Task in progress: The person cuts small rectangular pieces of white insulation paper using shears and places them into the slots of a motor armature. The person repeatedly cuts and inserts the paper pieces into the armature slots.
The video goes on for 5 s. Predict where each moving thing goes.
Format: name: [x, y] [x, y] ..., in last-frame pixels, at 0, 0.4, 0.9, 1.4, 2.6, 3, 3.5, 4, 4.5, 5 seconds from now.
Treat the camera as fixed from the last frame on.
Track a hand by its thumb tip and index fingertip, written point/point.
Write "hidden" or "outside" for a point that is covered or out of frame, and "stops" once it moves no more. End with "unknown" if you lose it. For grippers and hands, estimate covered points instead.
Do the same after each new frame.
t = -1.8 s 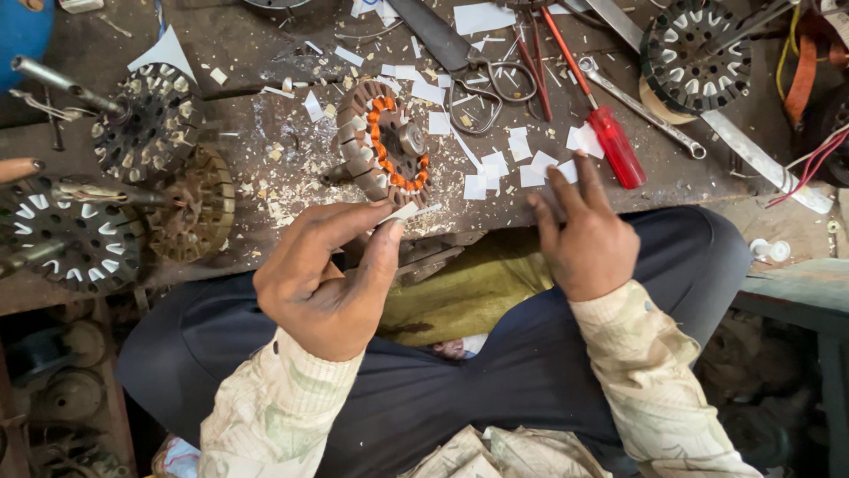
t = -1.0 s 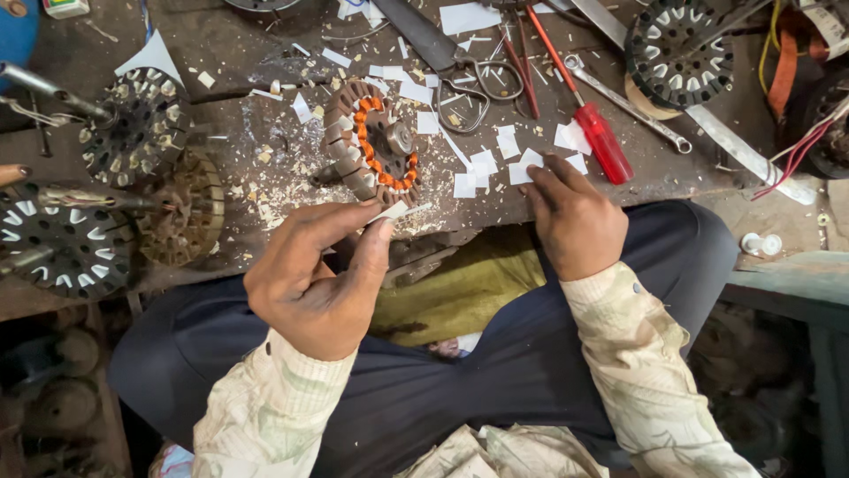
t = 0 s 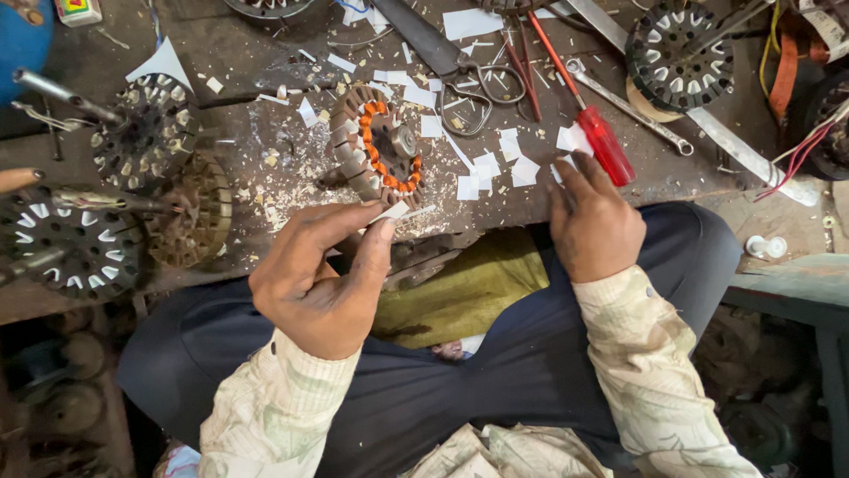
red-handled screwdriver: [592, 121] [608, 107] [616, 101] stops
left hand: [383, 227]/[367, 208] [382, 226]/[366, 207] [383, 227]/[367, 208] [384, 225]/[368, 206] [380, 226]/[364, 206] [379, 228]/[363, 209] [381, 226]/[365, 207] [387, 231]/[374, 219] [392, 235]/[380, 220] [386, 226]/[369, 205]
right hand: [550, 184]/[560, 162] [585, 177]/[599, 141] [575, 177]/[582, 146] [571, 178]/[579, 155] [564, 175]/[599, 148] [569, 176]/[598, 150] [573, 175]/[598, 152] [572, 179]/[589, 158] [569, 176]/[587, 152] [589, 159]/[597, 138]

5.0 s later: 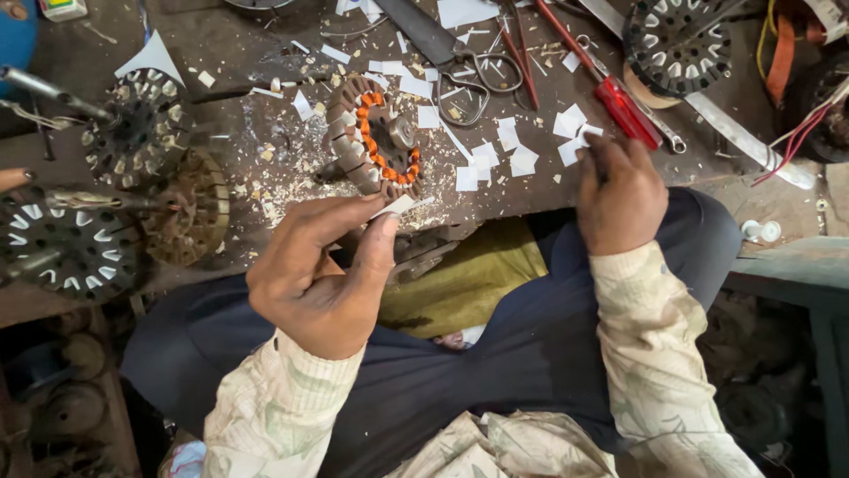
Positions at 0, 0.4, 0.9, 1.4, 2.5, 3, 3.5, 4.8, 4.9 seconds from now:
small white insulation paper piece: [398, 206] [400, 204] [397, 206] [398, 205] [378, 210] [408, 190] [469, 195] [339, 157] [348, 159]
long white paper strip: [467, 11] [467, 11] [467, 11] [467, 11] [450, 6] [495, 55] [503, 188] [642, 39] [638, 38]
left hand: [388, 222]/[371, 202] [391, 222]/[373, 201] [389, 223]/[372, 206] [389, 218]/[371, 204] [365, 226]/[340, 206] [395, 205]/[380, 184] [458, 210]/[454, 190] [327, 173]/[311, 155] [334, 177]/[316, 158]
right hand: [582, 154]/[589, 133] [500, 203]/[486, 166] [501, 205]/[489, 165] [517, 185]/[516, 162] [461, 24]/[462, 6] [497, 78]/[499, 53] [513, 195]/[512, 178] [637, 64]/[651, 43] [634, 66]/[645, 43]

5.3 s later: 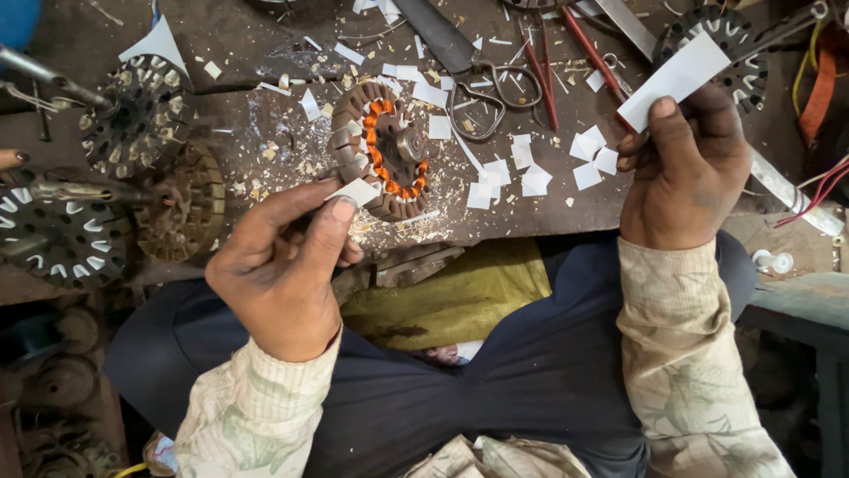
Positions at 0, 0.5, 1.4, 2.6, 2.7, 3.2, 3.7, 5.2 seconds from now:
small white insulation paper piece: [356, 193] [375, 199] [381, 202] [472, 255] [473, 258] [469, 250] [459, 247] [409, 189]
long white paper strip: [674, 81] [631, 84] [613, 59] [536, 50] stops
left hand: [340, 209]/[322, 187] [361, 217]/[344, 192] [368, 223]/[354, 200] [455, 259]/[458, 242] [460, 260]/[461, 241] [462, 254]/[465, 242] [444, 248]/[444, 243] [399, 212]/[389, 198]
right hand: [664, 105]/[676, 90] [621, 123]/[647, 87] [598, 95]/[630, 53] [495, 264]/[497, 219] [490, 269]/[489, 232] [484, 262]/[485, 253] [472, 251]/[473, 235] [428, 207]/[404, 187]

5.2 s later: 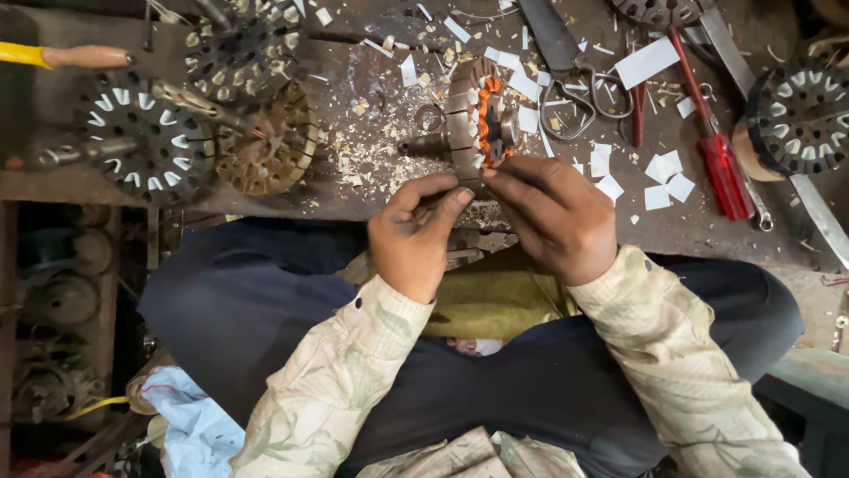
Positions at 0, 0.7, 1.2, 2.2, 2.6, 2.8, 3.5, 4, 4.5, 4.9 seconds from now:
small white insulation paper piece: [483, 177] [512, 210] [515, 235] [532, 228] [528, 243] [524, 239] [550, 266] [536, 252] [524, 250] [524, 243]
left hand: [462, 198]/[453, 182] [493, 226]/[486, 211] [506, 239]/[502, 224] [526, 238]/[524, 221] [518, 237]/[517, 229] [514, 235]/[515, 237] [528, 265]/[527, 253] [519, 253]/[516, 239] [509, 247]/[504, 241] [514, 251]/[514, 236]
right hand: [502, 197]/[491, 171] [516, 220]/[513, 213] [528, 240]/[535, 223] [547, 236]/[552, 224] [539, 247]/[553, 239] [533, 246]/[546, 236] [560, 272]/[578, 264] [551, 265]/[560, 250] [533, 264]/[548, 245] [544, 254]/[547, 240]

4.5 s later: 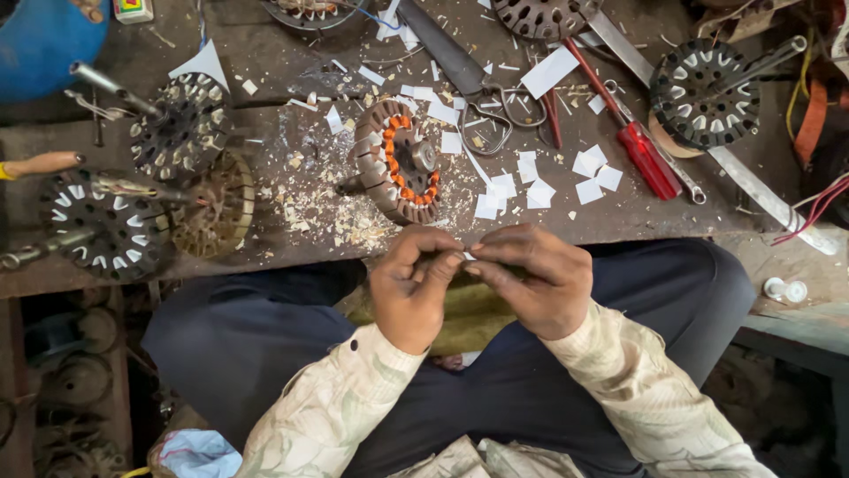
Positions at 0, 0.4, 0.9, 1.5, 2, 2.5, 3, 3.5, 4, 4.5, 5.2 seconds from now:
small white insulation paper piece: [468, 255] [469, 248] [466, 255] [471, 259] [489, 252] [485, 262] [516, 238] [488, 231] [487, 253] [546, 265] [494, 246]
left hand: [456, 254]/[453, 250] [460, 257]/[459, 243] [456, 250]/[457, 249] [463, 249]/[465, 243] [484, 261]/[476, 237] [483, 270]/[481, 264] [498, 234]/[499, 234] [480, 233]/[470, 218] [475, 249]/[467, 244] [438, 253]/[427, 238] [489, 257]/[477, 231]
right hand: [476, 266]/[483, 247] [490, 255]/[490, 241] [479, 263]/[486, 250] [486, 265]/[488, 256] [514, 252]/[503, 238] [496, 263]/[490, 248] [510, 228]/[529, 229] [495, 240]/[505, 226] [487, 261]/[500, 246] [568, 267]/[580, 260] [517, 237]/[508, 233]

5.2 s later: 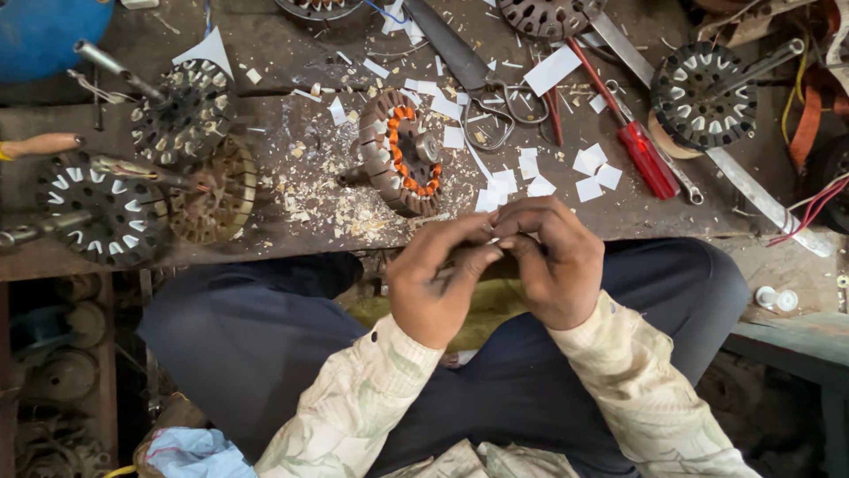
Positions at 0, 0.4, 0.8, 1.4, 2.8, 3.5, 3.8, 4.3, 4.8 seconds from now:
small white insulation paper piece: [494, 240] [495, 248] [486, 250] [484, 235] [487, 242] [460, 271] [447, 247] [417, 190] [413, 186]
left hand: [488, 250]/[477, 224] [487, 261]/[480, 248] [479, 245]/[480, 247] [471, 242]/[461, 237] [476, 247]/[470, 233] [452, 272]/[456, 258] [438, 247]/[442, 236] [410, 208]/[400, 192] [408, 200]/[401, 188]
right hand: [516, 232]/[507, 227] [491, 249]/[487, 233] [494, 242]/[504, 240] [491, 241]/[495, 228] [506, 239]/[507, 228] [482, 290]/[466, 269] [464, 254]/[459, 231] [440, 200]/[431, 184] [443, 210]/[422, 187]

